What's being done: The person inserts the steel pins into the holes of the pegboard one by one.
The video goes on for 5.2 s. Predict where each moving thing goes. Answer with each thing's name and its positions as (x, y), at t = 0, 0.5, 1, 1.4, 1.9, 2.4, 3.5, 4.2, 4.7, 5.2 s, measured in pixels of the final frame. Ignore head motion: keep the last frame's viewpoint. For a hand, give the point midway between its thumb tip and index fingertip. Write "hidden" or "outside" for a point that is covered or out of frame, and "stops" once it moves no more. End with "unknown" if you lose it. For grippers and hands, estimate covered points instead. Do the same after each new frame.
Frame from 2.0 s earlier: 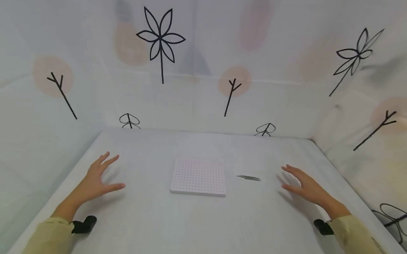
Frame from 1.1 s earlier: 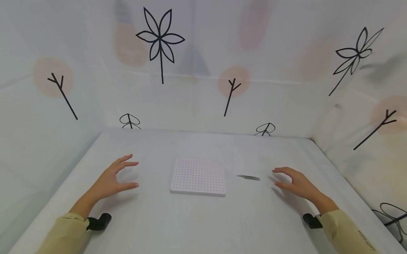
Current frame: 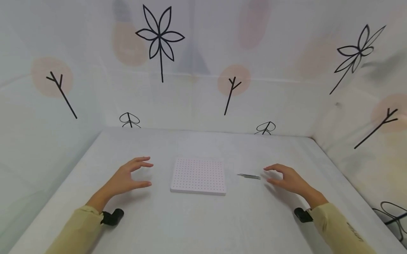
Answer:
left hand: (157, 176) (161, 178) (167, 180) (173, 182) (178, 188) (180, 190) stops
right hand: (272, 176) (268, 176) (264, 175) (260, 176) (257, 175) (256, 174) (253, 176) (253, 175) (252, 172) (249, 168)

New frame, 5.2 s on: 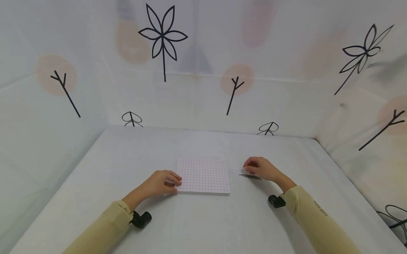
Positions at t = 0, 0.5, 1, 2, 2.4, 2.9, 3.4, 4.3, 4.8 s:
thin steel pin: (244, 168) (240, 167) (235, 168) (225, 169) (219, 170) (212, 170) (206, 172) (204, 173) (203, 173)
right hand: (250, 169) (247, 166) (242, 165) (233, 166) (227, 167) (219, 167) (214, 169) (213, 171) (210, 174)

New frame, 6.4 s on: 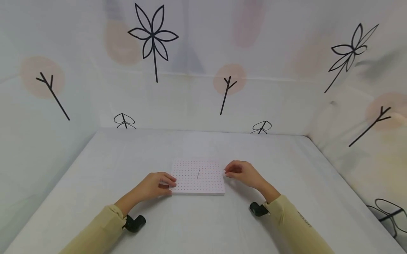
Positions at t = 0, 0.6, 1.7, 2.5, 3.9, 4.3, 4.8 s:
thin steel pin: hidden hidden hidden hidden (235, 172) (229, 173) (223, 173)
right hand: (232, 174) (240, 174) (248, 175) (247, 176) (242, 171) (237, 172) (231, 170)

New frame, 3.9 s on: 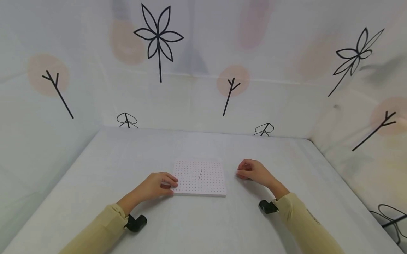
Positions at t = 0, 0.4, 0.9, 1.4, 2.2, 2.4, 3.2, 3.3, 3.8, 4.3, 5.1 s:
thin steel pin: (237, 174) (231, 174) (225, 174) (217, 176) (207, 177) (205, 177) stops
right hand: (244, 173) (239, 173) (233, 172) (225, 175) (214, 176) (212, 176) (208, 177) (208, 177) (208, 179) (215, 180) (232, 180)

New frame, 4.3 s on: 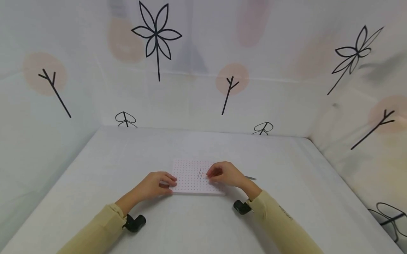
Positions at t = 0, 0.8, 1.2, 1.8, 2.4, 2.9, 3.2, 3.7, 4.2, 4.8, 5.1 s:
right hand: (214, 179) (231, 179) (238, 178) (250, 177) (249, 176) (248, 177) (248, 177) (248, 178) (248, 177) (248, 174) (250, 168)

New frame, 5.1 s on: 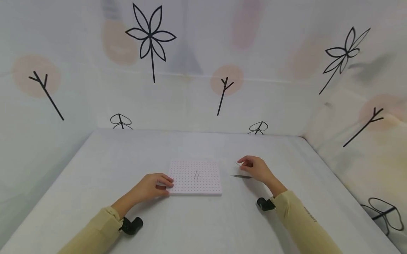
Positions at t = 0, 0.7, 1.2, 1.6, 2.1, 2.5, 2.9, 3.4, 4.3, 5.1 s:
thin steel pin: (238, 166) (230, 169) (222, 172) (216, 174) (208, 176) (202, 176) stops
right hand: (246, 167) (237, 169) (229, 171) (223, 172) (215, 176) (209, 176) (208, 176) (207, 178) (220, 180) (239, 178)

